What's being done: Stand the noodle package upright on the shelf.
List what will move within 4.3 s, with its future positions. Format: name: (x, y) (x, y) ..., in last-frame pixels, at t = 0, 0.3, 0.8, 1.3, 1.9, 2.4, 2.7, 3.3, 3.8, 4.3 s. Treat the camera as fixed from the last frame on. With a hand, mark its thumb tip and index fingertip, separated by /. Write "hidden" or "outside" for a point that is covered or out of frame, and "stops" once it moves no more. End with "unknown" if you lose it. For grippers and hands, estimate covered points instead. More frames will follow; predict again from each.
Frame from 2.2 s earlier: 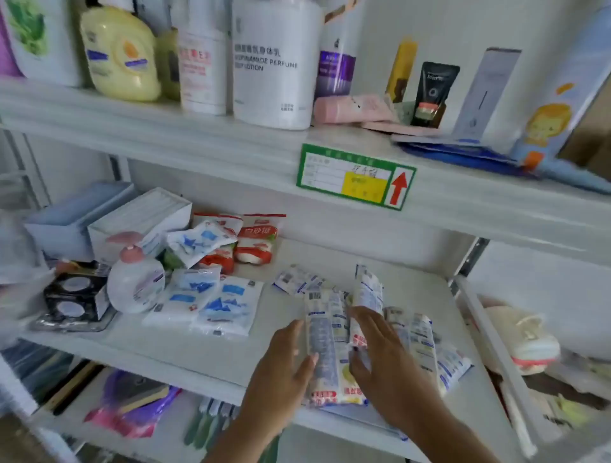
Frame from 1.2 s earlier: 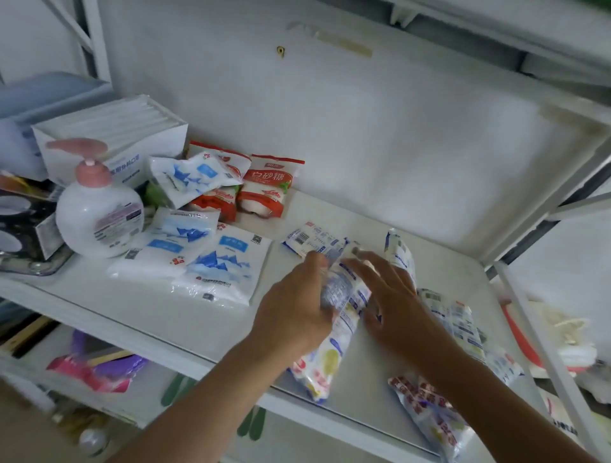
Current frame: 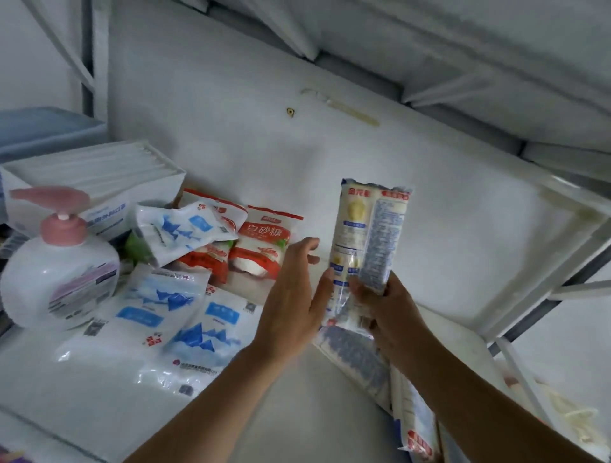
blue and white noodle package: (365, 256) (352, 234) (345, 225) (339, 224) (331, 228) stops
blue and white noodle package: (357, 358) (357, 358) (357, 358) (357, 358) (331, 367) (339, 333) (336, 303) (347, 301) (355, 296) (340, 298)
left hand: (335, 267)/(319, 238) (310, 265)/(297, 238) (309, 265)/(297, 239) (314, 272)/(302, 241) (315, 267)/(312, 247) (301, 260)/(300, 249) (356, 309)/(341, 282) (343, 304)/(339, 278) (346, 324)/(337, 297) (320, 296)/(326, 271)
right hand: (349, 283)/(352, 268) (332, 263)/(334, 245) (329, 245)/(333, 234) (327, 243)/(333, 243) (322, 357)/(332, 323) (335, 304)/(353, 295) (340, 272)/(360, 264) (371, 283)/(371, 272) (377, 281)/(377, 271) (371, 304)/(364, 266)

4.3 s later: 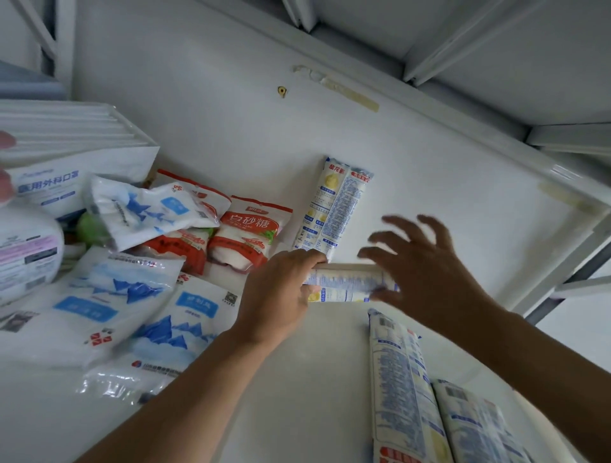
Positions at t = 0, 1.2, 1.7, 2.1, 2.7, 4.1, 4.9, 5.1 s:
blue and white noodle package: (342, 284) (372, 233) (352, 226) stops
blue and white noodle package: (405, 391) (405, 391) (405, 391) (405, 391) (415, 403) (423, 262) (396, 251) (396, 253)
left hand: (314, 289)/(321, 260) (317, 280)/(298, 239) (316, 280)/(300, 243) (326, 287)/(311, 250) (330, 300)/(322, 263) (327, 296)/(326, 264) (334, 302)/(334, 267) (334, 300)/(333, 266)
right hand: (372, 297)/(365, 255) (363, 236)/(366, 230) (342, 231)/(346, 224) (365, 253)/(379, 248) (404, 360)/(403, 333) (397, 275)/(406, 263) (376, 274)/(375, 258) (379, 287)/(377, 271)

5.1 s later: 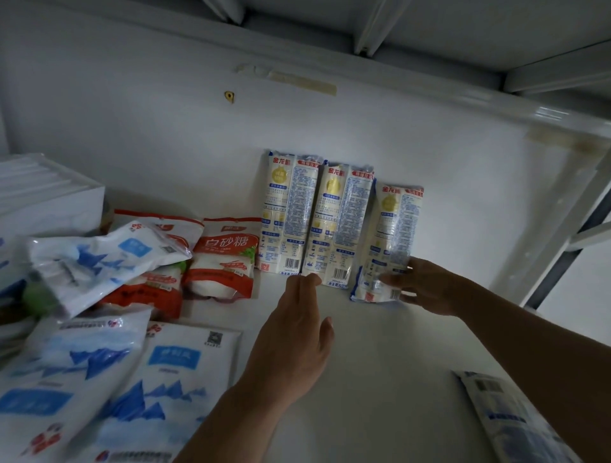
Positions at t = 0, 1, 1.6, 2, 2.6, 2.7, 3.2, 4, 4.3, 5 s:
blue and white noodle package: (511, 425) (511, 425) (511, 425) outside (446, 390) (446, 363) (430, 324) (458, 255) (436, 244) (442, 243)
left hand: (332, 312)/(323, 274) (356, 325)/(340, 273) (461, 375)/(437, 323) (462, 377)/(447, 329) (444, 354)/(421, 342) (459, 370)/(428, 339) (415, 345)/(418, 309) (399, 316)/(374, 276) (405, 318)/(381, 270) (419, 339)/(400, 292)
right hand: (381, 282)/(375, 265) (392, 275)/(404, 265) (469, 374)/(480, 336) (538, 444)/(552, 390) (475, 329)/(469, 334) (488, 311)/(479, 313) (479, 344)/(445, 279) (457, 275)/(457, 257) (435, 262)/(433, 246) outside/(519, 440)

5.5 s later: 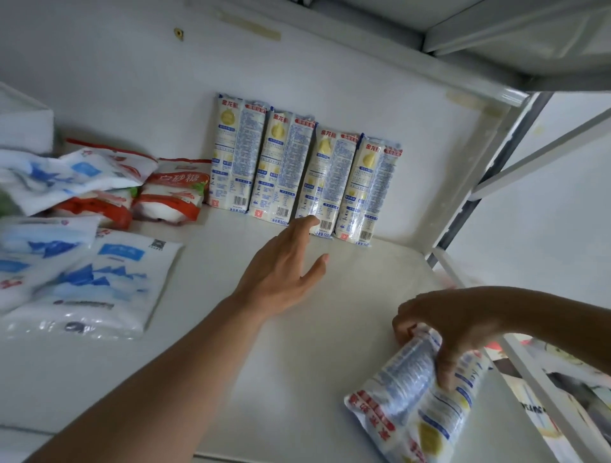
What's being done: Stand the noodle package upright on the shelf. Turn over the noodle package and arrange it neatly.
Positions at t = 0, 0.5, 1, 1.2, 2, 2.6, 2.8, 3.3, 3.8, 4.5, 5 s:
blue and white noodle package: (236, 155) (236, 155) (236, 155) (236, 155) (236, 155) (236, 155) (236, 155) (233, 159) (217, 157) (224, 150) (224, 149)
blue and white noodle package: (423, 393) (404, 287) (406, 207) (408, 203) (397, 200) (318, 181) stops
left hand: (325, 255)/(316, 220) (322, 246)/(314, 218) (314, 235)/(306, 216) (316, 234)/(310, 217) (309, 226)/(300, 213) (210, 167)/(190, 126) (185, 173)/(160, 136) (187, 176)/(169, 147) (187, 178)/(169, 152) (181, 182)/(167, 155) (192, 183)/(182, 156)
right hand: (442, 392)/(410, 349) (405, 290)/(434, 285) (409, 212)/(412, 205) (410, 209)/(412, 206) (399, 199)/(435, 187) (232, 138)/(246, 121) (221, 139)/(244, 117) (210, 128)/(232, 102) (203, 119)/(211, 114) (236, 124)/(237, 105) (248, 109)/(241, 94)

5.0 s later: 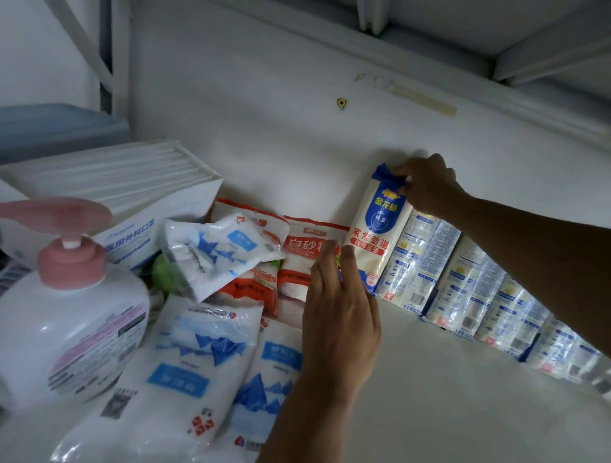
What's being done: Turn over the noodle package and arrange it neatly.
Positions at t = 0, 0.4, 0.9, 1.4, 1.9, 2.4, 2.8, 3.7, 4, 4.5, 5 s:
blue and white noodle package: (468, 284) (468, 284) (468, 284) (468, 284) (468, 284) (468, 284) (468, 284) (468, 284) (468, 284) (468, 284) (487, 285)
left hand: (367, 285)/(350, 244) (369, 286)/(352, 248) (365, 286)/(350, 250) (371, 289)/(353, 251) (372, 294)/(357, 256) (372, 291)/(357, 253) (371, 291)/(357, 255) stops
right hand: (403, 185)/(394, 166) (444, 193)/(432, 190) (440, 200)/(444, 208) (442, 227)/(455, 216) (451, 237)/(456, 191) (455, 220)/(443, 195) (434, 223)/(439, 194) (383, 215)/(406, 195) (388, 196)/(397, 180) (400, 186)/(405, 174) (491, 218)/(495, 234)

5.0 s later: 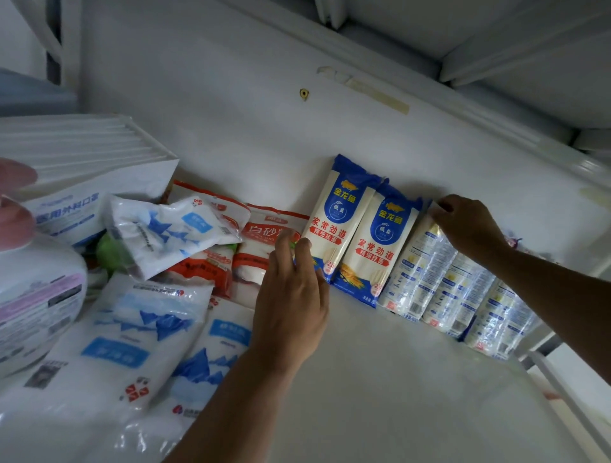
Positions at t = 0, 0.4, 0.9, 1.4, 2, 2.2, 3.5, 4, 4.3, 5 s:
blue and white noodle package: (422, 264) (427, 269) (429, 273) (429, 271) (440, 272) (439, 272) (430, 262) (430, 261) (429, 264) (423, 261)
left hand: (321, 272)/(309, 241) (317, 275)/(307, 244) (335, 279)/(323, 246) (353, 294)/(340, 256) (349, 298)/(340, 261) (348, 296)/(340, 258) (348, 293)/(338, 255) (346, 295)/(335, 259) stops
right hand: (434, 208)/(437, 224) (438, 209)/(448, 220) (447, 213)/(447, 226) (445, 248)/(473, 221) (460, 254)/(460, 211) (462, 250)/(458, 227) (364, 299)/(372, 302) (393, 290)/(409, 301) (414, 286)/(436, 283) (413, 277)/(411, 288)

